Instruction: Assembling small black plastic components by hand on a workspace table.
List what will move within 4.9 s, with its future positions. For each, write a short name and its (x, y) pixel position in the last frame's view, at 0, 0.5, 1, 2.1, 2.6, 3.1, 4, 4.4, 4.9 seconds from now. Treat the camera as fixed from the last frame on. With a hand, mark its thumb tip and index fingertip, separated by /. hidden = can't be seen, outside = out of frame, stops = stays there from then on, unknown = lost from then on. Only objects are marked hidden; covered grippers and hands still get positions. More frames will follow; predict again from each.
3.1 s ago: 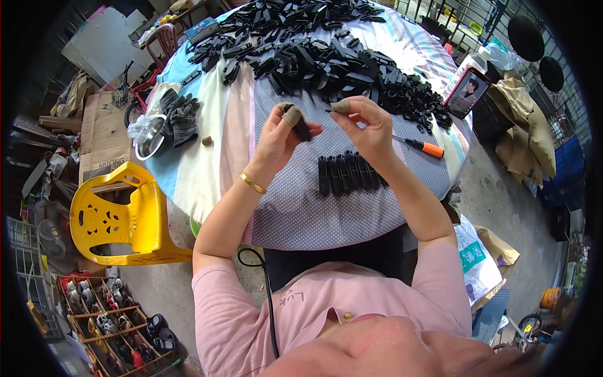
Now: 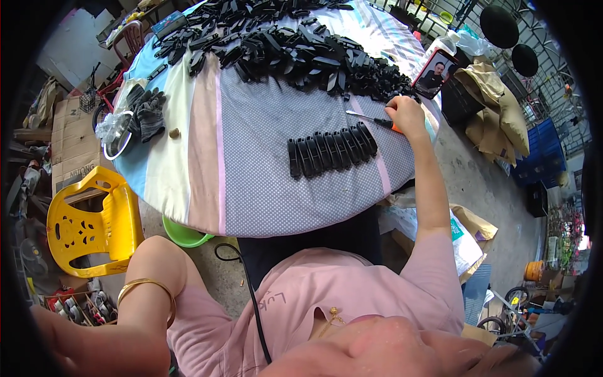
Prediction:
black plastic clip housing: hidden (332, 83) (331, 83) (296, 116) (288, 110) (367, 138) stops
right hand: (387, 109)/(390, 106) (349, 87)/(340, 84) (339, 88)/(340, 85) (302, 100)/(302, 93) (289, 120)/(291, 103) (378, 132)/(378, 120) (386, 99)/(389, 98) (358, 99)/(354, 90) (340, 101)/(337, 90)

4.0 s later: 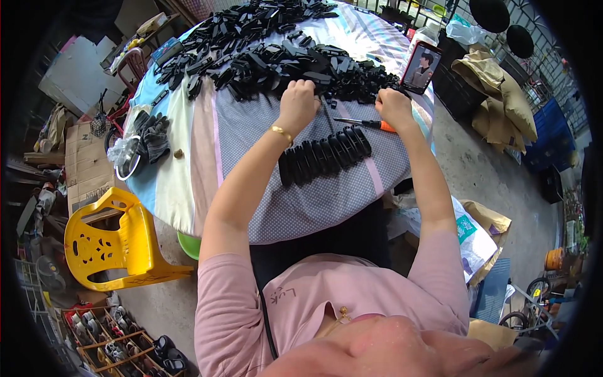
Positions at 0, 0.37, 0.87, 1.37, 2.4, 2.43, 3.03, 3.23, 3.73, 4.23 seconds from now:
black plastic clip housing: hidden (302, 118) (304, 116) (312, 125) (317, 128) (319, 130) (371, 139) stops
black plastic clip housing: hidden hidden hidden hidden hidden hidden hidden hidden (273, 111) (286, 126)
left hand: (314, 101)/(310, 90) (294, 114)/(305, 104) (289, 113)/(303, 104) (302, 121)/(313, 112) (311, 126)/(321, 118) (314, 127)/(324, 120) (281, 102)/(292, 90) (281, 105)/(289, 95) (264, 106)/(268, 105) (276, 118)/(288, 105)
right hand: (377, 102)/(380, 99) (342, 104)/(338, 96) (320, 109)/(316, 99) (318, 114)/(319, 109) (318, 137)/(324, 124) (323, 140)/(328, 127) (369, 136)/(369, 129) (370, 129)/(372, 125) (385, 107)/(389, 104) (308, 113)/(301, 101)

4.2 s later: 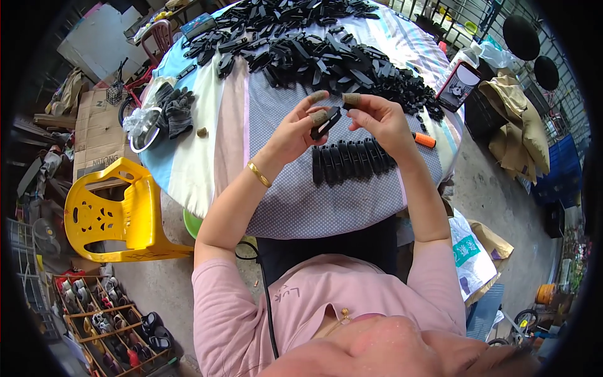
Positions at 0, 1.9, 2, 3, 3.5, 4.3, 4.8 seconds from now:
black plastic clip housing: (326, 123) (308, 164) (308, 164) stops
black plastic clip housing: hidden hidden hidden (362, 96) (329, 102) (331, 116) (295, 131)
left hand: (316, 112)/(329, 101) (303, 159)/(300, 141) (303, 159)/(300, 141) (346, 102)/(340, 90) (313, 101)/(316, 92) (323, 110)/(329, 97) (301, 128)/(299, 117)
right hand: (351, 113)/(345, 100) (404, 114)/(408, 110) (404, 113)/(408, 110) (371, 90)/(366, 82) (343, 104)/(341, 92) (340, 115)/(338, 108) (339, 121)/(335, 110)

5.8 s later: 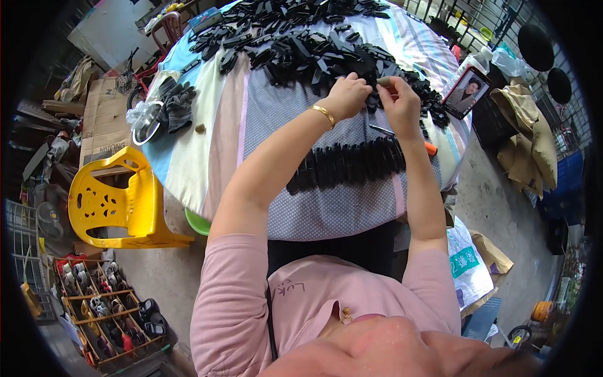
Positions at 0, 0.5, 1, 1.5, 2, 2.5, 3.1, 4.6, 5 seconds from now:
black plastic clip housing: hidden (338, 100) (316, 118) (312, 122) (308, 124) (268, 167) (278, 171) stops
black plastic clip housing: hidden hidden hidden hidden hidden hidden hidden (314, 126) (264, 135)
left hand: (363, 103)/(364, 95) (335, 109)/(333, 89) (328, 115)/(332, 106) (326, 117)/(332, 109) (317, 117)/(322, 111) (279, 155)/(280, 150) (321, 107)/(314, 101) (318, 119)/(327, 113) (270, 126)/(275, 119)
right hand: (379, 87)/(382, 81) (349, 103)/(350, 97) (346, 107)/(350, 102) (340, 118)/(340, 112) (336, 123)/(333, 113) (374, 109)/(379, 109) (372, 98)/(374, 95) (325, 133)/(330, 123) (380, 99)/(380, 85)

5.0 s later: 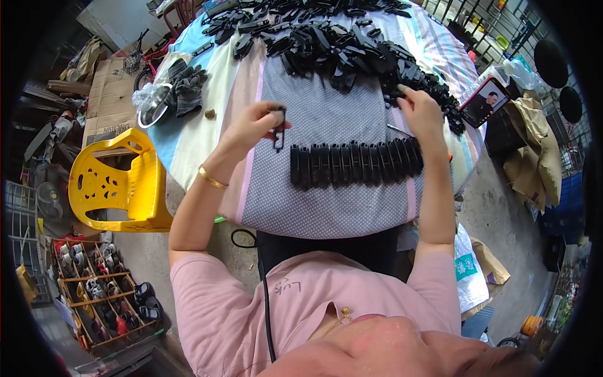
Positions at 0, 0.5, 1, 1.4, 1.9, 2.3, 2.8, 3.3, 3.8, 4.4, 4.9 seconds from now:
black plastic clip housing: (279, 128) (276, 156) (283, 161) (283, 161) hidden hidden hidden hidden hidden hidden hidden
black plastic clip housing: hidden hidden hidden (374, 88) (349, 116) (342, 117) (337, 116) (338, 114) (313, 113) (270, 163) (274, 166)
left hand: (284, 118)/(289, 111) (288, 141)/(288, 129) (407, 93)/(397, 86) (362, 89)/(367, 89) (342, 130)/(346, 101) (336, 130)/(341, 104) (336, 126)/(342, 105) (339, 126)/(345, 105) (309, 120)/(316, 104) (263, 165)/(266, 153) (338, 88)/(323, 81)
right hand: (398, 99)/(399, 85) (401, 106)/(400, 101) (426, 88)/(425, 80) (395, 86)/(397, 80) (359, 108)/(363, 104) (352, 118)/(352, 112) (349, 119)/(347, 109) (349, 114)/(349, 107) (358, 106)/(355, 103) (386, 106)/(389, 104) (385, 108)/(383, 103)

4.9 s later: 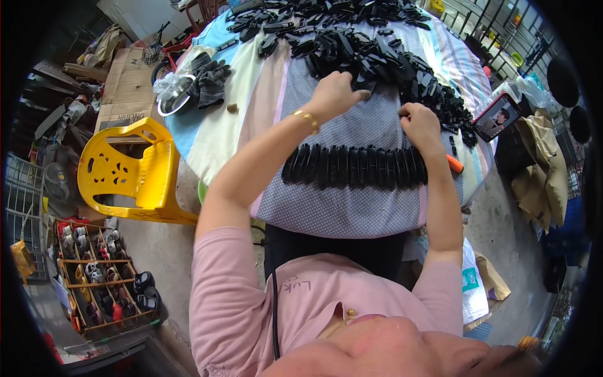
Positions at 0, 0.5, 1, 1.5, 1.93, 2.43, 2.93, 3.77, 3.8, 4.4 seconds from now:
black plastic clip housing: hidden (359, 102) (358, 122) (360, 130) (351, 127) (271, 138) (284, 166) stops
black plastic clip housing: hidden hidden hidden hidden hidden hidden hidden (351, 106) (350, 107) (359, 117)
left hand: (359, 94)/(345, 86) (341, 96)/(347, 96) (349, 115)/(357, 100) (356, 123)/(365, 110) (348, 119)/(358, 107) (280, 129)/(280, 118) (301, 129)/(299, 118) (352, 109)/(356, 101) (351, 109)/(355, 101) (348, 114)/(361, 109)
right hand: (403, 117)/(401, 112) (384, 104)/(386, 99) (371, 121)/(375, 114) (368, 126)/(374, 121) (359, 134)/(360, 122) (417, 111)/(415, 100) (414, 111)/(416, 108) (381, 109)/(382, 103) (380, 110)/(381, 103) (370, 122)/(371, 116)

